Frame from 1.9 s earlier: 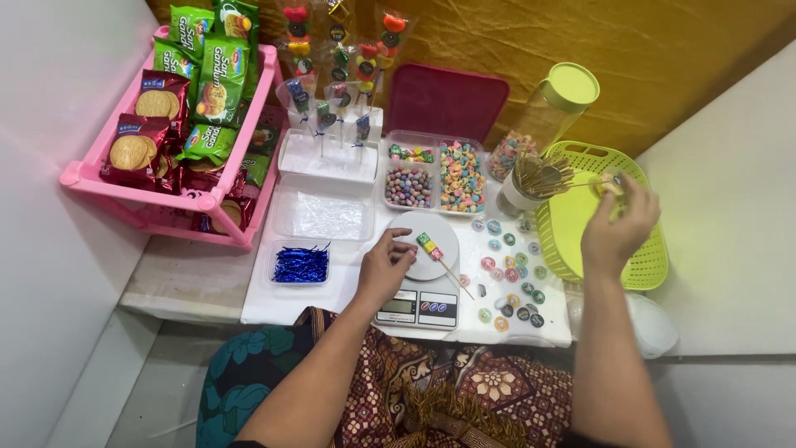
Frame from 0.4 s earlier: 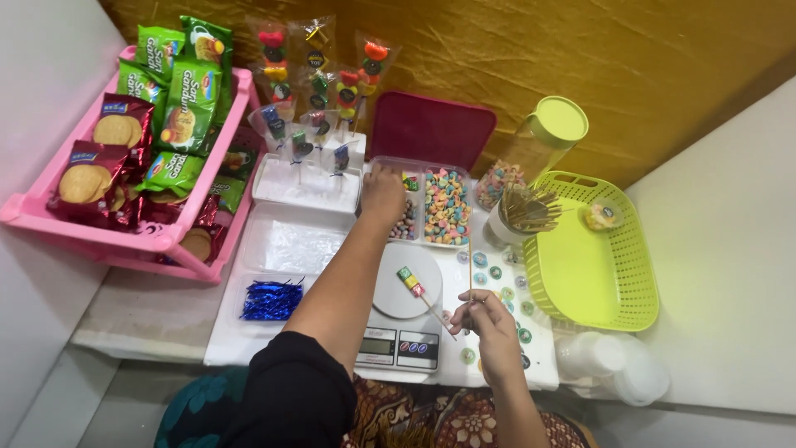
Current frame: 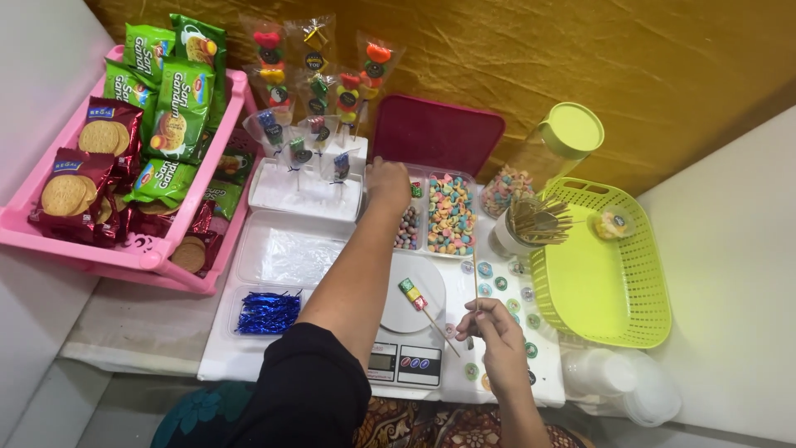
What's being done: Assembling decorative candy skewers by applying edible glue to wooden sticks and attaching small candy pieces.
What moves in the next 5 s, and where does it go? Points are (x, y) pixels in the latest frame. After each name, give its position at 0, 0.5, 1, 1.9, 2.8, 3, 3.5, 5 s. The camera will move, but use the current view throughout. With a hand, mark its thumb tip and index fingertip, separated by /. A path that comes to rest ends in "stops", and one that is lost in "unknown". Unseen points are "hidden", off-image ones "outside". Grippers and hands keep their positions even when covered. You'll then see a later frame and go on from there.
wooden skewer stick: (475, 284) (469, 284) (465, 294) (417, 332) (403, 331) (403, 332) (405, 331) (413, 334)
green wrapped square candy: hidden hidden (402, 190) (383, 292) (380, 290) (380, 290) (386, 292) (402, 301)
orange wrapped square candy: hidden hidden (400, 184) (368, 291) (359, 294) (359, 294) (366, 298) (377, 304)
left hand: (397, 183)/(395, 178) (403, 180)/(412, 165) (403, 194)/(403, 178) (378, 300)/(366, 281) (375, 297)/(360, 278) (375, 297)/(361, 277) (382, 298)/(370, 279) (397, 311)/(391, 297)
right hand: (480, 316)/(466, 308) (474, 317)/(461, 310) (472, 321)/(459, 313) (430, 358)/(416, 349) (423, 367)/(407, 357) (423, 367)/(407, 356) (422, 365)/(408, 353) (423, 358)/(413, 348)

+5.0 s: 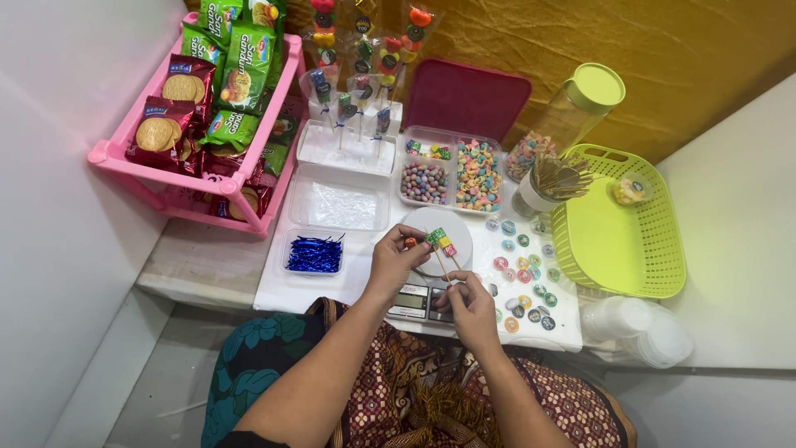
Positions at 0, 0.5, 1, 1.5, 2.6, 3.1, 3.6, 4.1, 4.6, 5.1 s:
green wrapped square candy: (433, 239) (434, 243) (433, 243) (427, 246) (430, 247) (431, 249) (432, 249) (433, 252) (440, 259) (441, 254)
orange wrapped square candy: (410, 241) (420, 243) (412, 224) (415, 227) (424, 237) (425, 239) (427, 239) (428, 242) (434, 247) (436, 243)
left hand: (429, 246)/(423, 236) (427, 254)/(425, 224) (409, 231)/(416, 213) (409, 231)/(415, 216) (429, 247)/(421, 218) (430, 247)/(425, 220) (426, 239)/(426, 233) (430, 241)/(429, 235) (436, 248)/(434, 241) (422, 212)/(420, 201)

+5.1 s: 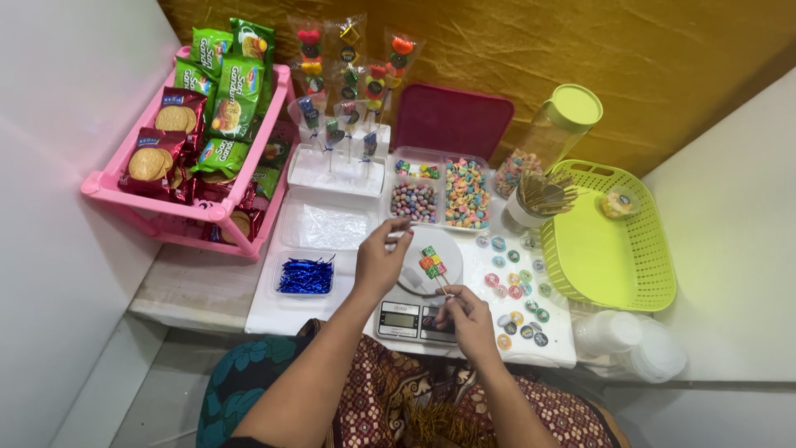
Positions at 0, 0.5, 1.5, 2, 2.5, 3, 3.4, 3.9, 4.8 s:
green wrapped square candy: hidden hidden (425, 193) (407, 244) (410, 252) (418, 258) (420, 259) (416, 261) (426, 253)
left hand: (411, 233)/(408, 221) (422, 181)/(431, 162) (420, 198)/(427, 186) (407, 251)/(407, 237) (406, 258)/(404, 250) (416, 265)/(414, 255) (417, 268)/(414, 257) (409, 267)/(410, 258) (422, 265)/(423, 249)
right hand: (449, 300)/(435, 293) (451, 299)/(436, 291) (450, 297)/(438, 288) (451, 303)/(438, 294) (449, 304)/(436, 297) (449, 303)/(435, 297) (449, 304)/(436, 297) (451, 305)/(444, 295) (464, 299)/(460, 288)

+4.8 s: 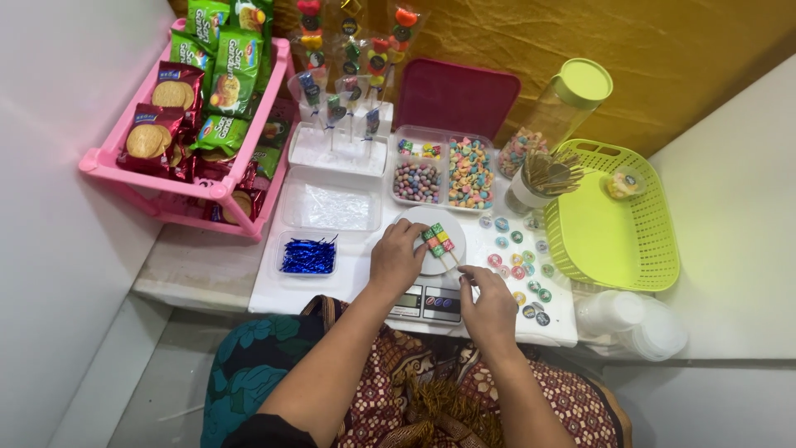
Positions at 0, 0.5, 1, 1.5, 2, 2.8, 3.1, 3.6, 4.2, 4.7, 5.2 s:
wooden skewer stick: hidden hidden hidden hidden hidden (602, 180) (482, 252) (459, 263) (445, 261) stops
green wrapped square candy: hidden hidden hidden hidden (435, 147) (448, 201) (444, 226) (439, 243) (420, 230) (424, 235) (432, 240)
left hand: (423, 246)/(425, 230) (420, 147)/(421, 136) (408, 138)/(406, 132) (426, 138)/(424, 128) (436, 155)/(435, 149) (444, 206)/(448, 200) (442, 228)/(446, 223) (440, 252)/(439, 240) (416, 237)/(415, 225) (423, 240)/(422, 229) (429, 245)/(428, 232)
right hand: (466, 280)/(462, 268) (483, 266)/(478, 255) (492, 250)/(486, 240) (542, 214)/(546, 203) (564, 166)/(568, 157) (630, 182)/(640, 177) (495, 262)/(492, 254) (469, 277)/(460, 262) (459, 283)/(453, 269) stops

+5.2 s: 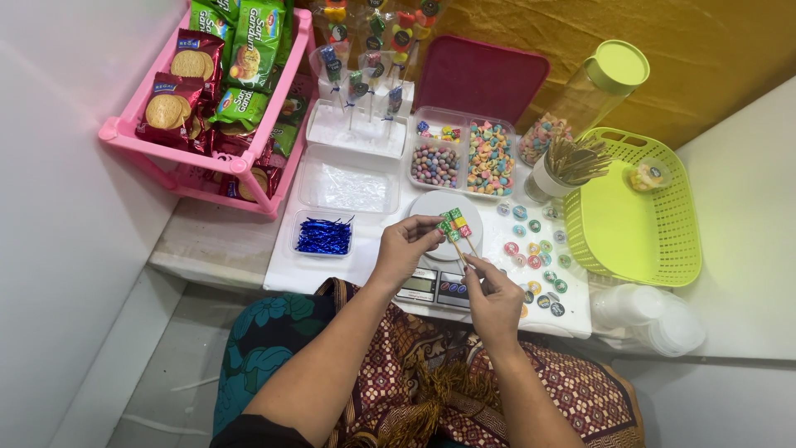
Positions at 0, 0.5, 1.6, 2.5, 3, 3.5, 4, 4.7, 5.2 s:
wooden skewer stick: (459, 251) (460, 251) (473, 245) (478, 230) (482, 232) (485, 241) (475, 256) (467, 262) (467, 261)
green wrapped square candy: (445, 228) (446, 227) (458, 220) (464, 208) (468, 209) (472, 217) (456, 233) (448, 242) (448, 242)
blue wrapped square candy: (423, 127) (423, 127) (423, 127) (437, 123) (444, 121) (457, 197) (439, 232) (436, 234) (433, 229)
left hand: (442, 233)/(441, 220) (442, 234)/(436, 217) (429, 161)/(443, 139) (424, 123)/(429, 114) (439, 125)/(447, 119) (453, 205)/(455, 187) (436, 238)/(432, 223) (435, 238)/(435, 223) (431, 235)/(425, 224)
right hand: (469, 272)/(465, 257) (468, 271)/(464, 257) (482, 260)/(479, 243) (486, 247)/(482, 235) (489, 247)/(486, 234) (494, 258)/(488, 246) (485, 270)/(478, 259) (480, 273)/(473, 264) (479, 274)/(473, 265)

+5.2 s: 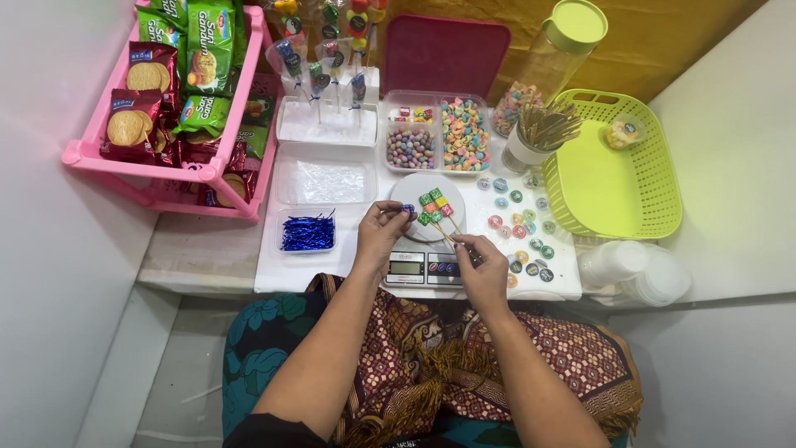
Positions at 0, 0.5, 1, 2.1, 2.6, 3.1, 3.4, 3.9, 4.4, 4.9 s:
wooden skewer stick: (445, 235) (445, 236) (444, 235) (443, 236) (444, 237) (445, 238) (445, 238) (447, 232) (470, 208) (473, 199)
green wrapped square candy: (424, 219) (423, 219) (423, 219) (426, 223) (426, 223) (428, 224) (430, 225) (428, 216) (453, 193) (458, 184)
blue wrapped square candy: (408, 209) (410, 209) (414, 210) (418, 214) (419, 214) (421, 216) (422, 217) (420, 209) (445, 184) (449, 175)
left hand: (408, 215)/(402, 205) (408, 211)/(404, 207) (413, 214)/(408, 211) (418, 218)/(414, 213) (419, 218)/(414, 212) (420, 219)/(417, 209) (421, 220)/(418, 210) (418, 212)/(412, 193) (415, 133)/(417, 120) (421, 111)/(415, 101)
right hand: (458, 247)/(451, 239) (457, 246)/(453, 241) (457, 246)/(453, 241) (454, 249)/(449, 242) (454, 250)/(448, 242) (454, 249)/(449, 241) (454, 249)/(448, 241) (460, 243)/(454, 236) (482, 223)/(476, 213) (484, 215)/(481, 205)

